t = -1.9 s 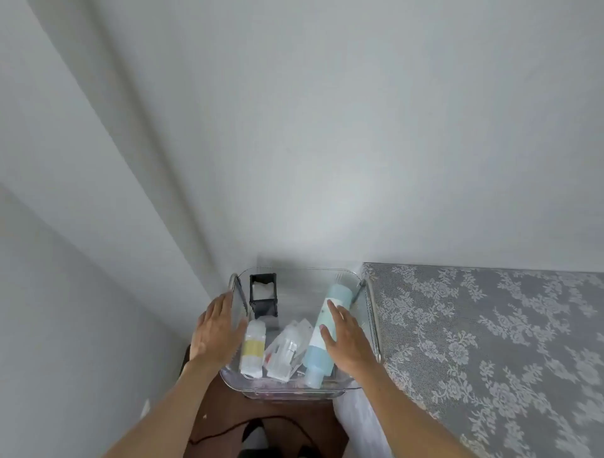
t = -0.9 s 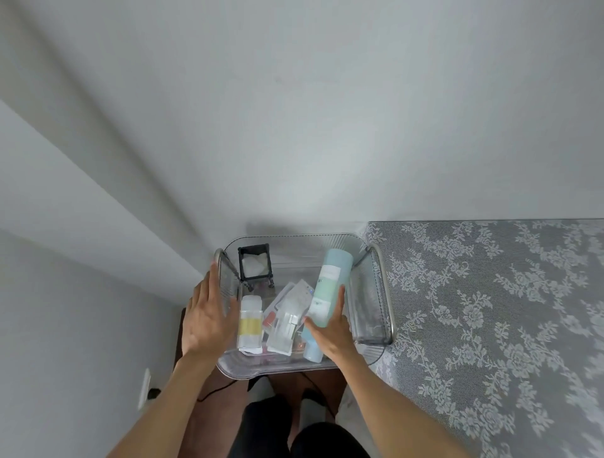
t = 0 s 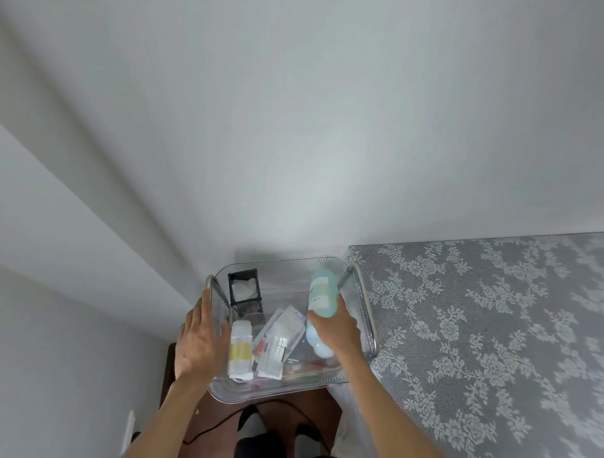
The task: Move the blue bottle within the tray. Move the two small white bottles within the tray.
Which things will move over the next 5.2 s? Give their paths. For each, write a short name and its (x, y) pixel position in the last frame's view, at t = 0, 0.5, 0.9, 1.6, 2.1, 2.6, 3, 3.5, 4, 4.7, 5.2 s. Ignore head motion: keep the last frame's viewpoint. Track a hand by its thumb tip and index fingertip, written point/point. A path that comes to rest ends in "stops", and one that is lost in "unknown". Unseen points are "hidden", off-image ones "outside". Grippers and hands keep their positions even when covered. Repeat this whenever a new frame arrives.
large blue bottle: (322, 304) (317, 288) (312, 278) (323, 276) (330, 276) (337, 272) stops
small white bottle with yellow label: (241, 348) (241, 348) (241, 348) (241, 348) (241, 348) (241, 348) (241, 348) (244, 323) (247, 326) (275, 293) (282, 284)
small clear bottle with white cap: (280, 340) (280, 340) (280, 340) (280, 340) (280, 340) (280, 340) (280, 340) (277, 339) (279, 337) (300, 289) (300, 283)
left hand: (228, 320)/(203, 286) (228, 322)/(202, 288) (228, 322)/(201, 290) (228, 323)/(202, 289) (228, 323)/(204, 289) (229, 325)/(206, 298) (261, 340)/(247, 315) (247, 323)/(240, 312) (251, 329)/(245, 314) (281, 303)/(273, 293) (283, 295)/(281, 292)
right hand: (307, 312)/(336, 294) (315, 276)/(332, 262) (302, 271)/(320, 238) (316, 280)/(330, 243) (325, 279)/(338, 242) (334, 297)/(350, 270) (289, 332)/(297, 309) (272, 323)/(276, 319) (272, 324)/(276, 320) (292, 295)/(294, 280) (295, 288)/(296, 276)

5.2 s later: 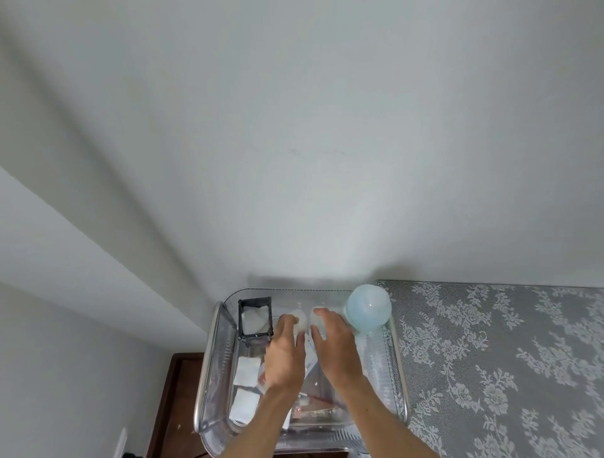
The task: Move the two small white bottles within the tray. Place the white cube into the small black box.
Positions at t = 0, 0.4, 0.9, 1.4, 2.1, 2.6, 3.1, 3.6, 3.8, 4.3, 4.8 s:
white square pad: (247, 371) (247, 371) (247, 371) (247, 371) (249, 365) (258, 356) (253, 313) (257, 323) hidden hidden hidden
white square pad: (294, 379) (294, 379) (294, 379) (294, 379) (286, 373) (295, 372) (300, 376) (281, 323) (260, 314) (250, 319) (256, 318)
left hand: (299, 332)/(296, 329) (304, 326)/(296, 318) (308, 334)/(300, 314) (253, 371)/(247, 355) (247, 379)/(249, 373) (252, 364)/(258, 370) (239, 319)/(249, 327) (241, 323)/(240, 310) (214, 349)/(208, 326) (212, 350)/(206, 326) (265, 387)/(268, 372)
right hand: (313, 326)/(315, 311) (319, 328)/(318, 316) (319, 335)/(316, 316) (299, 382)/(298, 370) (292, 372)/(291, 366) (301, 369)/(299, 362) (306, 377)/(304, 368) (289, 328)/(285, 319) (266, 314)/(263, 310) (260, 318)/(262, 328) (292, 358)/(288, 345)

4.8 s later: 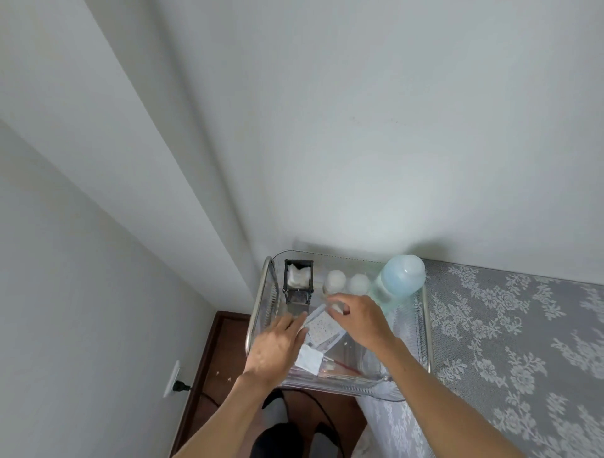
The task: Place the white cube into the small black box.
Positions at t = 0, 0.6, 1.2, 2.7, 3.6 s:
white square pad: (286, 351) (288, 352) (289, 348) (303, 300) (297, 274)
white square pad: (310, 359) (309, 357) (314, 344) (332, 316) (315, 280)
left hand: (304, 327)/(307, 317) (274, 351)/(283, 341) (276, 342)/(283, 331) (290, 307)/(294, 315) (274, 272)/(270, 255)
right hand: (328, 310)/(325, 299) (313, 361)/(313, 349) (320, 348)/(320, 337) (342, 321)/(338, 314) (326, 284)/(322, 277)

